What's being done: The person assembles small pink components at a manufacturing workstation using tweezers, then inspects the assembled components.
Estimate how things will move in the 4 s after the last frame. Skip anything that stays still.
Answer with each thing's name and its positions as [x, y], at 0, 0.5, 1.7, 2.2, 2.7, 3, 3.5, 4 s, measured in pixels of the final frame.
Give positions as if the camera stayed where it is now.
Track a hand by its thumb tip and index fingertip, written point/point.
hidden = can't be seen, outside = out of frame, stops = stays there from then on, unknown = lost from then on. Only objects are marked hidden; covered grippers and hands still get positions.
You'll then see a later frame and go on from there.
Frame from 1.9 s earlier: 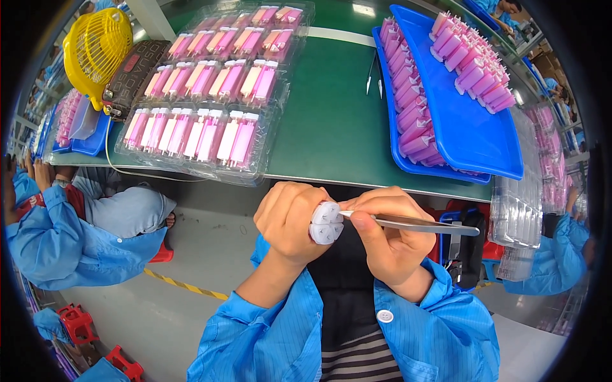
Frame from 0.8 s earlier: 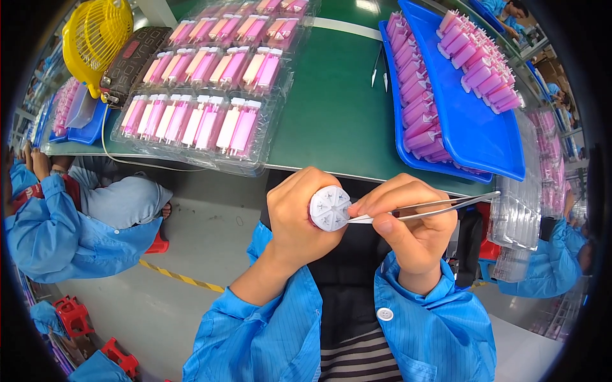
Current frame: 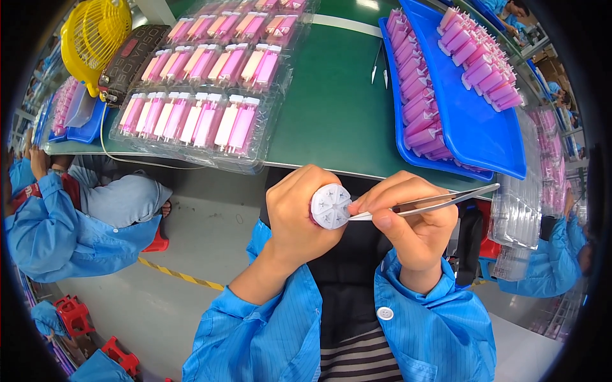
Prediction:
metal tweezers with white tips: [424, 204] [419, 220] [566, 275] [380, 176] [368, 176] [366, 177] stops
bundle of pink components with white caps: [331, 206] [332, 207] [322, 192] outside outside outside [241, 4] [244, 1]
left hand: [344, 199]/[335, 190] [342, 195]/[334, 190] [342, 188]/[328, 181] [242, 24]/[229, 19] [265, 3]/outside outside [241, 0]/[223, 10] outside
right hand: [366, 212]/[368, 207] [355, 217]/[362, 208] [533, 365]/[537, 317] [345, 166]/[350, 150] [340, 166]/[340, 154] [339, 167]/[337, 155] stops

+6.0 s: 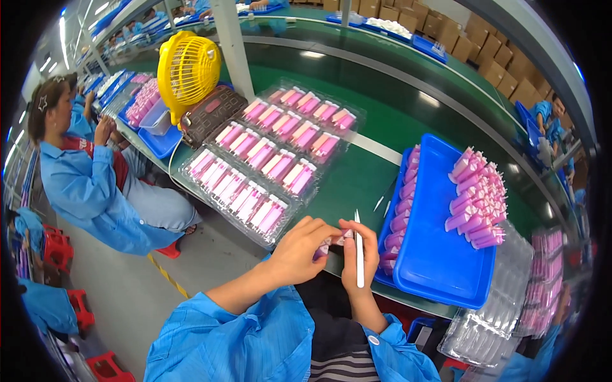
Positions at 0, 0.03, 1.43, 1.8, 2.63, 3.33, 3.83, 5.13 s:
metal tweezers with white tips: [360, 250] [359, 249] [348, 256] [354, 254] [363, 276] [371, 288] [383, 291] [359, 291]
bundle of pink components with white caps: [331, 243] [330, 242] [333, 238] [332, 239] [336, 248] [316, 261] [323, 284] [322, 298]
left hand: [327, 254]/[337, 230] [326, 253]/[337, 229] [351, 249]/[347, 212] [339, 247]/[336, 222] [327, 259]/[343, 246] [335, 259]/[326, 247] [330, 301]/[328, 286] [315, 325]/[327, 309]
right hand: [346, 239]/[348, 225] [348, 238]/[350, 223] [326, 250]/[338, 226] [331, 252]/[346, 229] [333, 269]/[351, 253] [364, 274]/[356, 266] [373, 298]/[368, 277] [325, 297]/[328, 290]

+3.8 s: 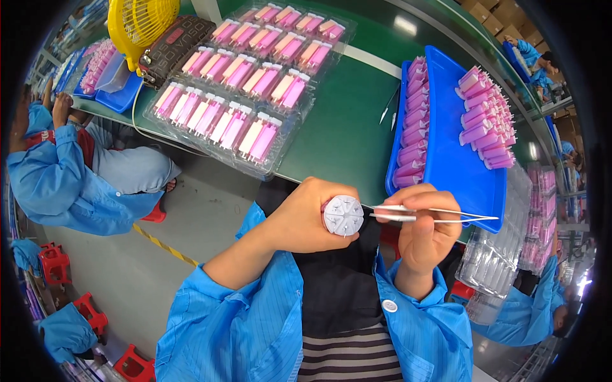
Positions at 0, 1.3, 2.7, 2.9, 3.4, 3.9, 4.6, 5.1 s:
metal tweezers with white tips: [430, 215] [402, 217] [403, 205] [404, 203] [410, 206] [421, 217] [415, 214] [416, 208]
bundle of pink components with white caps: [342, 215] [342, 232] [347, 217] [348, 217] [349, 217] [350, 225] stops
left hand: [354, 235]/[349, 217] [341, 267]/[350, 245] [350, 238]/[355, 224] [350, 236]/[355, 222] [351, 235]/[355, 222] [350, 248]/[357, 233] unknown
right hand: [421, 224]/[408, 199] [360, 230]/[361, 221] [372, 210]/[368, 200] [370, 208]/[367, 200] [364, 209]/[368, 205] [388, 221]/[386, 206] [377, 217]/[379, 206] [375, 213]/[377, 203]

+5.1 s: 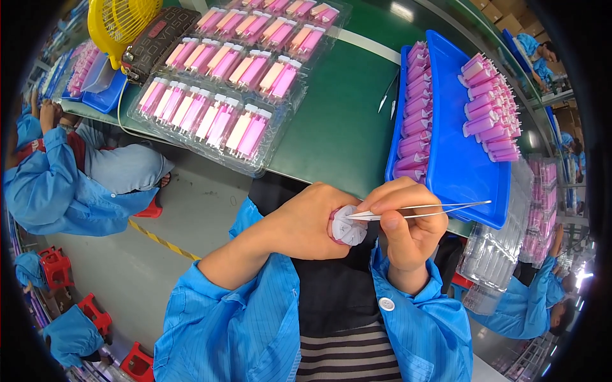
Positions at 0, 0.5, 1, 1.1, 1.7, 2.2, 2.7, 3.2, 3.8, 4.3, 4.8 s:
metal tweezers with white tips: [419, 210] [420, 215] [421, 217] [417, 226] [422, 219] [423, 213] [419, 208] [423, 206] [413, 221] [412, 215] [421, 206]
bundle of pink components with white caps: [348, 225] [349, 227] [350, 222] [348, 220] [350, 210] [346, 192] [346, 192] [348, 191] [346, 187] [346, 190] [345, 192]
left hand: [347, 247]/[353, 230] [349, 249]/[353, 233] [351, 242]/[358, 224] [352, 239]/[357, 222] [359, 218]/[352, 201] [358, 184]/[349, 178] [357, 183]/[348, 177] [358, 182]/[349, 176] [348, 178]/[341, 174] [358, 184]/[348, 178] [356, 186]/[345, 179]
right hand: [374, 215]/[376, 203] [380, 218]/[380, 208] [369, 217]/[375, 206] [361, 220]/[369, 209] [380, 219]/[380, 206] [405, 215]/[392, 194] [396, 204]/[385, 193] [385, 200]/[382, 189] [356, 199]/[368, 190] [369, 203]/[376, 190] [367, 203]/[373, 193]

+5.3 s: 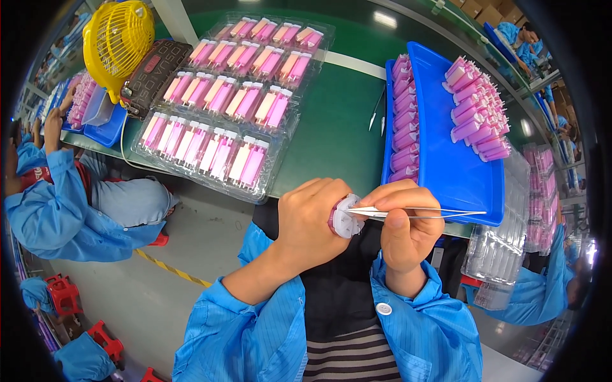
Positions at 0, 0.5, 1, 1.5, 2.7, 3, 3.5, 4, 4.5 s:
metal tweezers with white tips: [415, 212] [418, 211] [417, 210] [420, 240] [429, 223] [429, 219] [414, 222] [416, 209] [415, 204]
bundle of pink components with white caps: [346, 216] [347, 216] [346, 216] [342, 225] [339, 220] [340, 214] [334, 205] [333, 210] [332, 210]
left hand: [357, 210]/[347, 202] [358, 208]/[349, 202] [359, 209]/[347, 204] [356, 209]/[343, 208] [343, 187]/[337, 194] [348, 188]/[339, 188] [348, 183]/[333, 184] [348, 191]/[337, 185] [344, 187]/[333, 186]
right hand: [385, 213]/[377, 204] [390, 210]/[381, 204] [385, 208]/[378, 202] [391, 241]/[384, 225] [398, 219]/[390, 209] [395, 213]/[389, 207] [354, 207]/[363, 199] [372, 202]/[375, 188] [378, 196]/[374, 186]

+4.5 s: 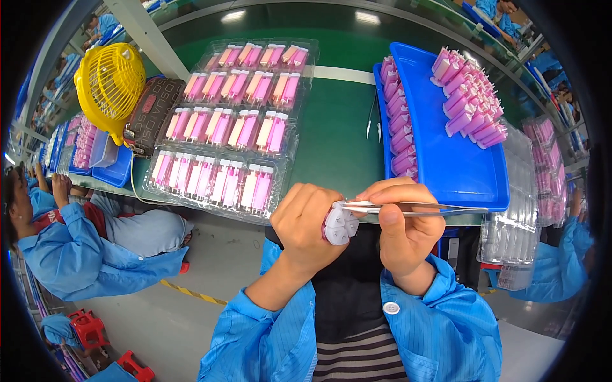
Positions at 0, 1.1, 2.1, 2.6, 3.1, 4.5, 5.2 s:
metal tweezers with white tips: [413, 208] [414, 209] [409, 206] [399, 235] [406, 222] [399, 214] [411, 212]
left hand: [349, 200]/[337, 200] [339, 191]/[331, 197] [335, 193]/[327, 198] [329, 193]/[324, 202] [339, 198]/[331, 201] [351, 216]/[341, 209] [349, 206]/[336, 203]
right hand: [377, 207]/[373, 197] [377, 213]/[373, 196] [376, 206]/[371, 199] [340, 221]/[349, 210] [357, 220]/[365, 205] [374, 229]/[370, 189] [370, 211]/[374, 200]

